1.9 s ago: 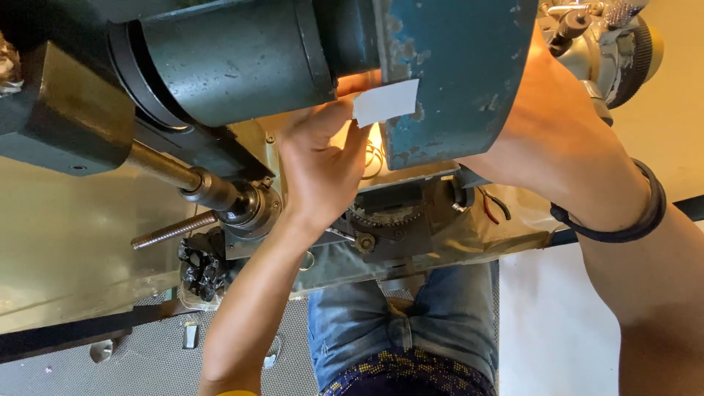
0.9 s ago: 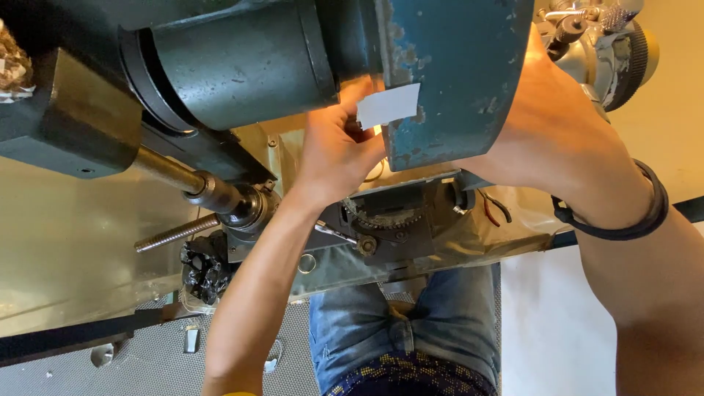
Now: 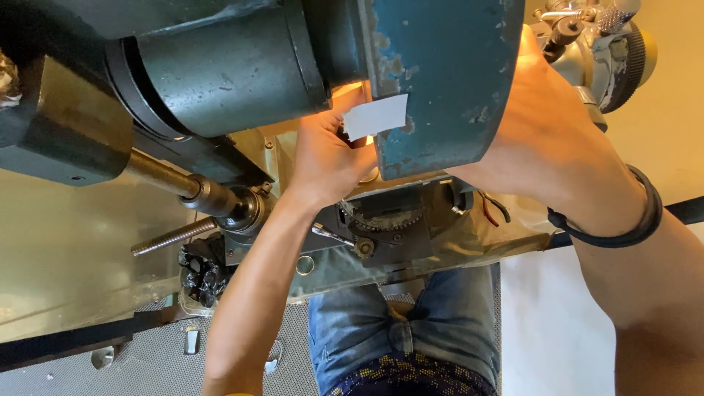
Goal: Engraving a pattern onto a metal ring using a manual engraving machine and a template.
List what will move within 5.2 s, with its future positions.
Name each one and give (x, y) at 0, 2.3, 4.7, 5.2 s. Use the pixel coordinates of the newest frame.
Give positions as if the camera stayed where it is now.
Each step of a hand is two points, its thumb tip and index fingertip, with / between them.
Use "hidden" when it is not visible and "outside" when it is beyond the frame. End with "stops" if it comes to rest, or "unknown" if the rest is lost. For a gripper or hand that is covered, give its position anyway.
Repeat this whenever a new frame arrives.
left hand: (380, 136)/(390, 107) (16, 312)/(18, 288) (384, 121)/(354, 149) (398, 123)/(397, 97)
right hand: (431, 107)/(449, 121) (425, 26)/(424, 77) unknown

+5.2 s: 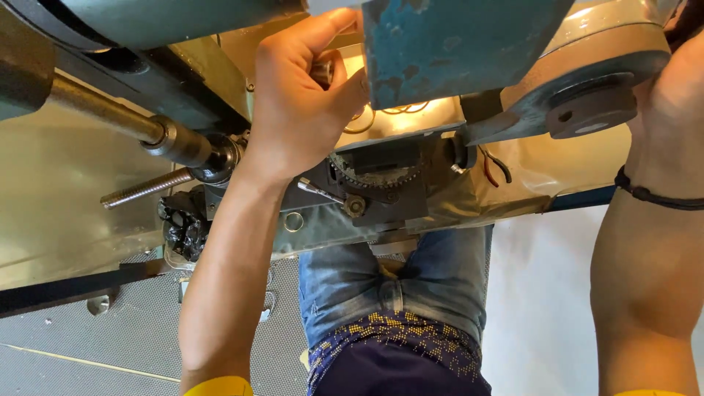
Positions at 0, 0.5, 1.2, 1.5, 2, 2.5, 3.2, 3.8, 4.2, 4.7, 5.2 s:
small cylindrical metal ring mandrel: (322, 73) (304, 47) hidden hidden hidden hidden hidden hidden hidden hidden hidden
left hand: (397, 59)/(397, 25) (321, 59)/(340, 45) (371, 52)/(366, 34) (364, 59)/(341, 76) (372, 60)/(369, 55) (358, 64)/(335, 109) (325, 76)/(356, 61) (335, 63)/(367, 64) (341, 62)/(382, 55) (398, 72)/(401, 28) (400, 71)/(351, 117)

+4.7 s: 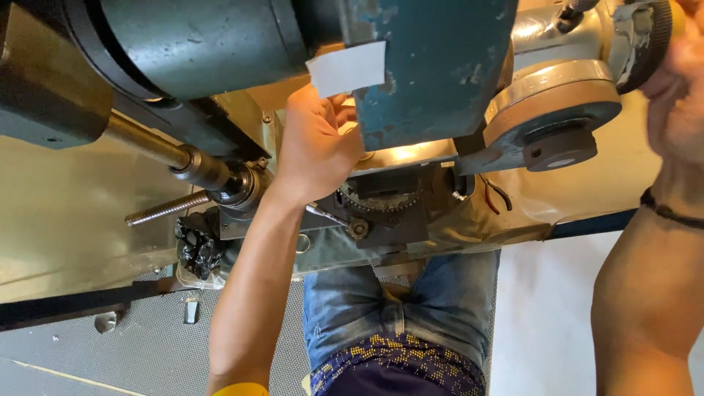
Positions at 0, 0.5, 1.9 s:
left hand: (391, 108)/(394, 73) (393, 107)/(352, 144) (404, 95)/(414, 90)
right hand: (667, 45)/(641, 34) (661, 30)/(656, 22) (648, 26)/(640, 23)

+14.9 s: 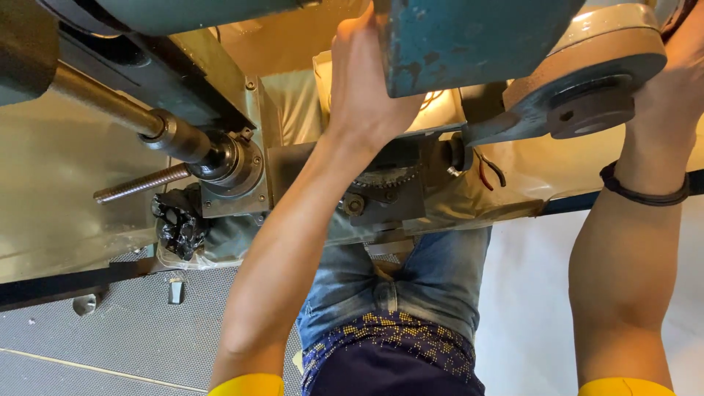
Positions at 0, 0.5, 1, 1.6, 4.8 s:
knurled black and brass knob: hidden hidden (686, 22) (684, 20) (701, 5)
left hand: (424, 57)/(402, 65) (430, 54)/(416, 51) (408, 88)/(409, 66) (403, 85)/(400, 89) (213, 267)/(170, 222)

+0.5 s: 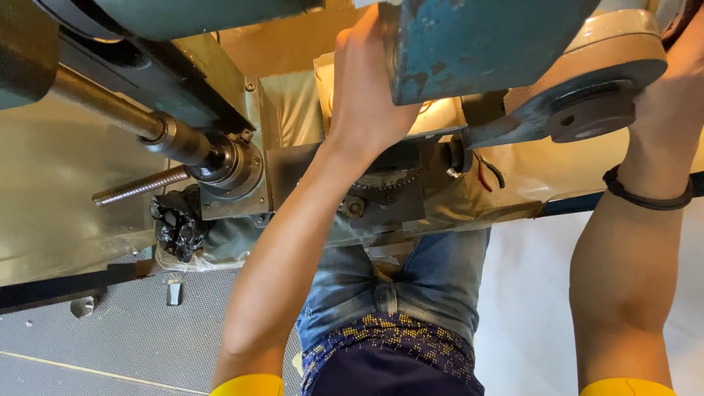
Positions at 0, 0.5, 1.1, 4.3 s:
knurled black and brass knob: hidden (687, 25) (684, 23) (703, 9)
left hand: (434, 56)/(421, 54) (412, 90)/(413, 68) (407, 86)/(404, 91) (214, 268)/(172, 223)

